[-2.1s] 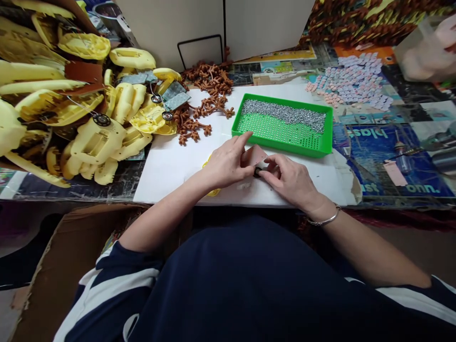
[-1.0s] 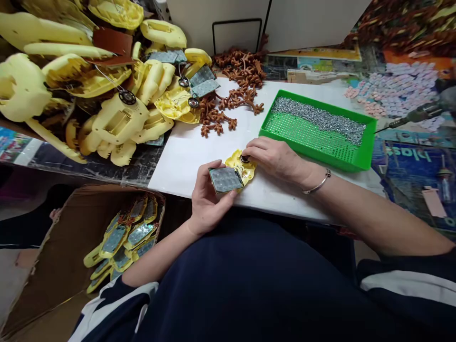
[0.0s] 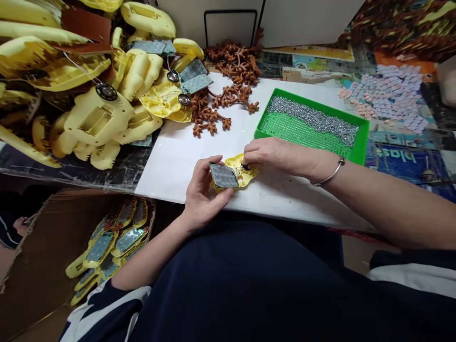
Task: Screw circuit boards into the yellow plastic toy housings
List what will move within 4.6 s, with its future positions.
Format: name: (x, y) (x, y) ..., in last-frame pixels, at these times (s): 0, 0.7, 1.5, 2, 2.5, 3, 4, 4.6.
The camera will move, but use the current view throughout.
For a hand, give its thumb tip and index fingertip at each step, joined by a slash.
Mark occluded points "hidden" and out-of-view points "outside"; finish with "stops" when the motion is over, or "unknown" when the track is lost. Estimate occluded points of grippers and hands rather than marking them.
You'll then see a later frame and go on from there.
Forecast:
yellow toy front housing: (240, 172) (238, 179) (256, 172) (253, 169) (253, 168) (247, 167) (246, 167) (242, 167)
green circuit board: (224, 175) (242, 157) (275, 144) (278, 153) (276, 155) (272, 155) (268, 151) (256, 150)
left hand: (235, 189)/(222, 159) (245, 178)/(219, 118) (253, 166)/(247, 171) (253, 171)/(247, 176) (252, 170)/(246, 178) (244, 169)/(240, 171) (245, 168)/(239, 172) (242, 179)/(241, 173)
right hand: (250, 159)/(249, 170) (240, 164)/(237, 153) (275, 149)/(273, 146) (276, 154)/(275, 152) (271, 158)/(274, 156) (265, 161)/(270, 155) (261, 157)/(267, 149) (253, 156)/(256, 143)

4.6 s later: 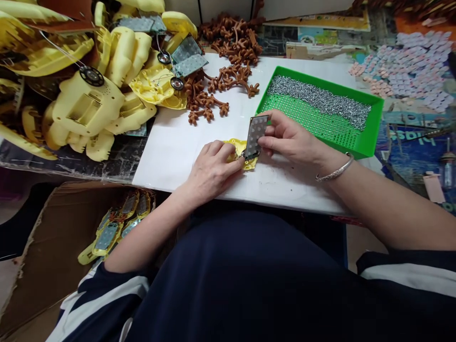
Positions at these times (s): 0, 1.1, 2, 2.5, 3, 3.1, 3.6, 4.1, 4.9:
green circuit board: (255, 136) (242, 140) (239, 142) (237, 142) (237, 143) (238, 142) (238, 139) (238, 134) (235, 145)
left hand: (241, 167)/(240, 162) (240, 166)/(239, 164) (241, 167)/(239, 166) (240, 167)/(239, 165) (240, 169)/(242, 164) (240, 170)/(243, 164) (235, 166)/(242, 160) (236, 168)/(241, 159) (232, 170)/(240, 164)
right hand: (252, 142)/(255, 128) (241, 141)/(227, 124) (242, 137)/(220, 122) (240, 137)/(220, 121) (237, 138)/(218, 125) (238, 137)/(219, 125) (240, 135)/(224, 118) (239, 131)/(227, 114) (237, 140)/(217, 126)

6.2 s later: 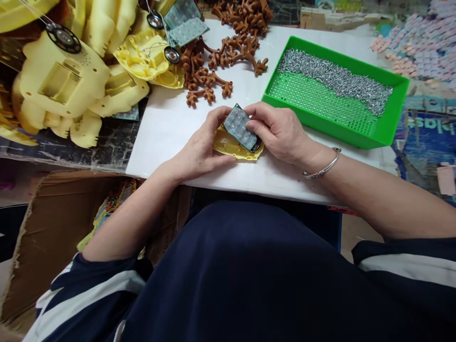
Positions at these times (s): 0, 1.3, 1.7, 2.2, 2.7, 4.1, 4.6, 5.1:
yellow toy front housing: (235, 146) (236, 150) (231, 148) (233, 148) (242, 152) (259, 148) (262, 150) (292, 159)
green circuit board: (242, 128) (235, 135) (236, 140) (236, 143) (245, 147) (260, 147) (261, 148) (293, 158)
left hand: (238, 166)/(237, 111) (242, 164)/(231, 98) (226, 165)/(212, 103) (229, 165)/(212, 104) (242, 170)/(222, 107) (258, 162)/(258, 148) (252, 160)/(260, 152) (279, 167)/(289, 161)
right hand: (243, 123)/(234, 120) (237, 128)/(233, 130) (235, 131)/(228, 131) (235, 133)/(225, 132) (240, 138)/(231, 141) unknown

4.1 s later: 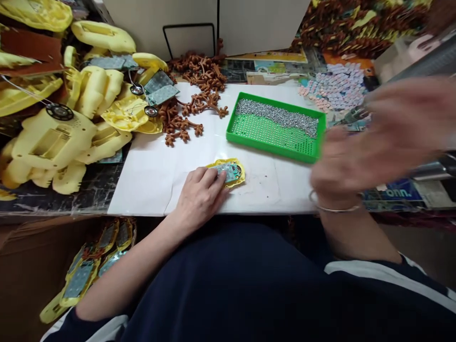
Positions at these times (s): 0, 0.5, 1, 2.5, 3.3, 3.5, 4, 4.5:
yellow toy front housing: (227, 174) (231, 175) (256, 179) (254, 180) (252, 180) (252, 180) (253, 180) (248, 181)
green circuit board: (228, 173) (231, 173) (256, 178) (255, 179) (254, 179) (253, 179) (255, 178) (246, 180)
grey electric screwdriver: hidden (441, 65) (453, 39) (434, 46) (349, 104) (346, 103) (363, 92) outside
left hand: (227, 186)/(227, 174) (225, 184)/(230, 177) (246, 187)/(253, 182) (248, 184)/(251, 185) (246, 184)/(246, 185) (247, 184)/(246, 184) (248, 185)/(248, 184) (236, 187)/(242, 177)

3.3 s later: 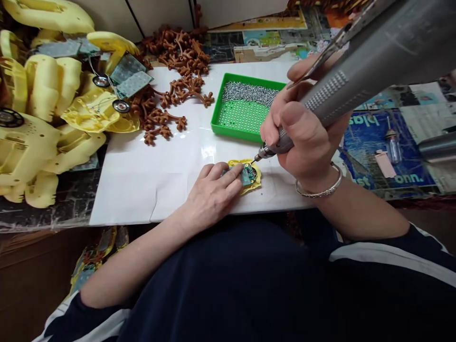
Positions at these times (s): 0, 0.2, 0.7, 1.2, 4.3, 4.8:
yellow toy front housing: (244, 177) (243, 177) (245, 178) (243, 181) (228, 187) (207, 183)
green circuit board: (245, 176) (245, 176) (246, 175) (238, 179) (227, 182) (210, 178)
grey electric screwdriver: (363, 71) (359, 70) (385, 50) outside hidden (402, 85)
left hand: (237, 182)/(238, 183) (238, 183)/(238, 182) (239, 183)/(239, 182) (225, 187)/(231, 176) (224, 190)/(234, 177) (197, 197)/(204, 178)
right hand: (279, 108)/(285, 102) (276, 113)/(291, 98) (269, 116)/(285, 101) (385, 28)/(398, 17) unknown

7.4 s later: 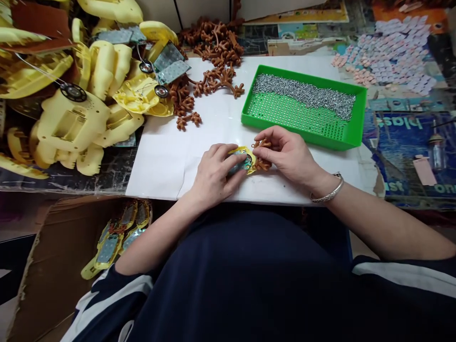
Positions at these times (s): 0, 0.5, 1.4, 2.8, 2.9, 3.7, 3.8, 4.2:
brown plastic antler piece: (262, 156) (260, 162) (254, 164) hidden hidden hidden hidden hidden
left hand: (244, 170)/(247, 158) (245, 170)/(246, 159) (243, 182)/(243, 157) (25, 111)/outside (25, 112)/outside outside unknown
right hand: (250, 152)/(255, 143) (252, 148)/(251, 147) (253, 145)/(252, 140) (246, 154)/(246, 153) (247, 154)/(247, 153) (242, 154)/(244, 152) (240, 151)/(242, 150) (199, 139)/(198, 138)

